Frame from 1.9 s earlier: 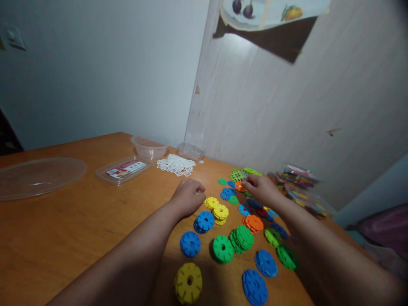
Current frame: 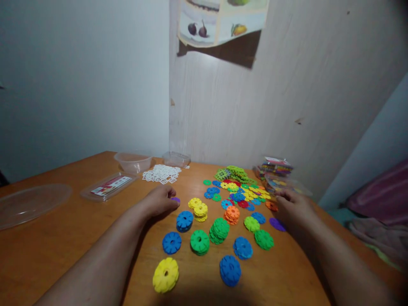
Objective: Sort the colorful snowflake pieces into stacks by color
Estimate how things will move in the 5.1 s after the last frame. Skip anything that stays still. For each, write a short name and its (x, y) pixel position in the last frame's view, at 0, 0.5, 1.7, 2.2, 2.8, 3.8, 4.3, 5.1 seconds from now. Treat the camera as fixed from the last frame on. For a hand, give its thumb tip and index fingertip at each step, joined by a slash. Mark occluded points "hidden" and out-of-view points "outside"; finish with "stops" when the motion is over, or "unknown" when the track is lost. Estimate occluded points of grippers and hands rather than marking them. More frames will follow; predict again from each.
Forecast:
orange snowflake piece: (272, 206) (272, 206) (242, 206) (233, 211) stops
left hand: (178, 202)/(175, 201) (183, 196)/(179, 197) (185, 194)/(185, 195) stops

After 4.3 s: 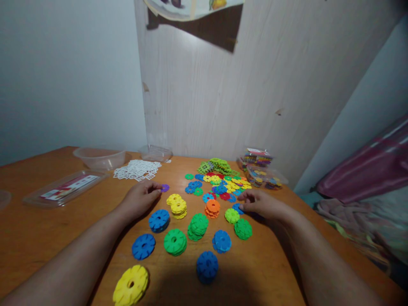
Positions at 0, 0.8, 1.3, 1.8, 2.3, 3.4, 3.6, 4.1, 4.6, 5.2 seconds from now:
blue snowflake piece: (238, 208) (238, 208) (239, 207) (240, 197) (244, 196) (222, 238) stops
purple snowflake piece: (256, 213) (256, 213) (256, 213) (256, 213) (256, 213) (256, 213) (256, 213) (256, 213) (252, 209) (243, 210)
right hand: (241, 209)/(240, 203) (244, 215)/(243, 208) (244, 215)/(242, 206) (241, 201)/(241, 201) (245, 197)/(244, 196) (229, 238)/(227, 233) (229, 225)/(230, 221) (254, 201)/(262, 204) (249, 214)/(254, 209) (246, 196)/(249, 198)

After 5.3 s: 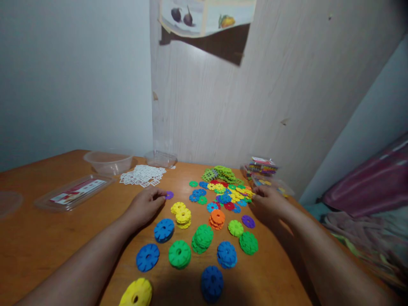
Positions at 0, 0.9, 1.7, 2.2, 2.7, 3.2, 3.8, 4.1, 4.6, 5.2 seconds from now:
yellow snowflake piece: (249, 194) hidden (257, 217) (257, 217) (257, 217) (257, 217) (257, 217) (257, 217) (257, 217) hidden
yellow snowflake piece: hidden hidden hidden hidden hidden hidden hidden hidden (256, 204) (257, 216)
right hand: (252, 198)/(253, 200) (242, 193)/(241, 193) (251, 209)/(258, 211) (243, 199)/(241, 199) (241, 201)/(240, 197) (245, 195)/(244, 196) (242, 196)/(241, 197) (241, 196)/(241, 198) (256, 198)/(262, 204) (254, 206)/(260, 208)

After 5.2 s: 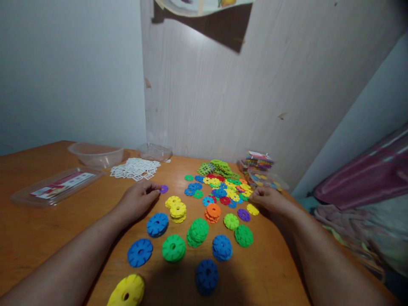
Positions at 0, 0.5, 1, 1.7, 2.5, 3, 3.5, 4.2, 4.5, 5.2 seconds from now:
yellow snowflake piece: hidden hidden hidden hidden (233, 192) (251, 206) stops
yellow snowflake piece: hidden hidden hidden hidden hidden hidden hidden hidden (233, 189) (242, 186)
right hand: (249, 199)/(255, 202) (234, 197)/(241, 196) unknown

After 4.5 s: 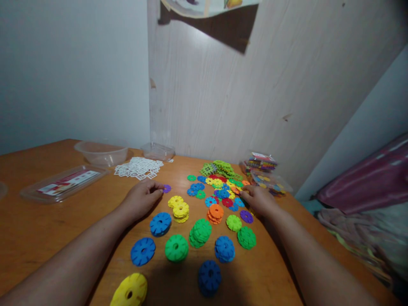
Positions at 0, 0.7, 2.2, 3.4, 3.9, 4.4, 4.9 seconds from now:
yellow snowflake piece: (236, 190) (245, 187) (255, 210) (255, 210) hidden hidden hidden
yellow snowflake piece: hidden hidden (244, 196) (260, 201) (256, 210) stops
right hand: (241, 193)/(241, 193) (250, 185)/(251, 190) (248, 197)/(254, 202) (260, 195)/(268, 204) (255, 204)/(260, 208) (249, 196)/(253, 199) (245, 196)/(252, 202)

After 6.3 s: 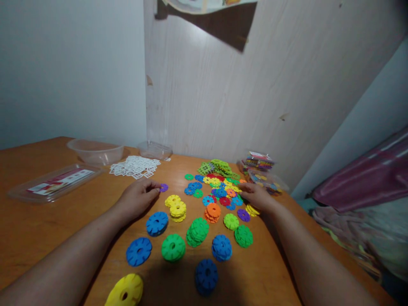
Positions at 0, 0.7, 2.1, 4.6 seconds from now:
yellow snowflake piece: (237, 189) (252, 195) (253, 209) hidden
yellow snowflake piece: hidden hidden (245, 184) (255, 210)
right hand: (242, 195)/(236, 191) (254, 191)/(258, 195) (249, 183)/(249, 187) unknown

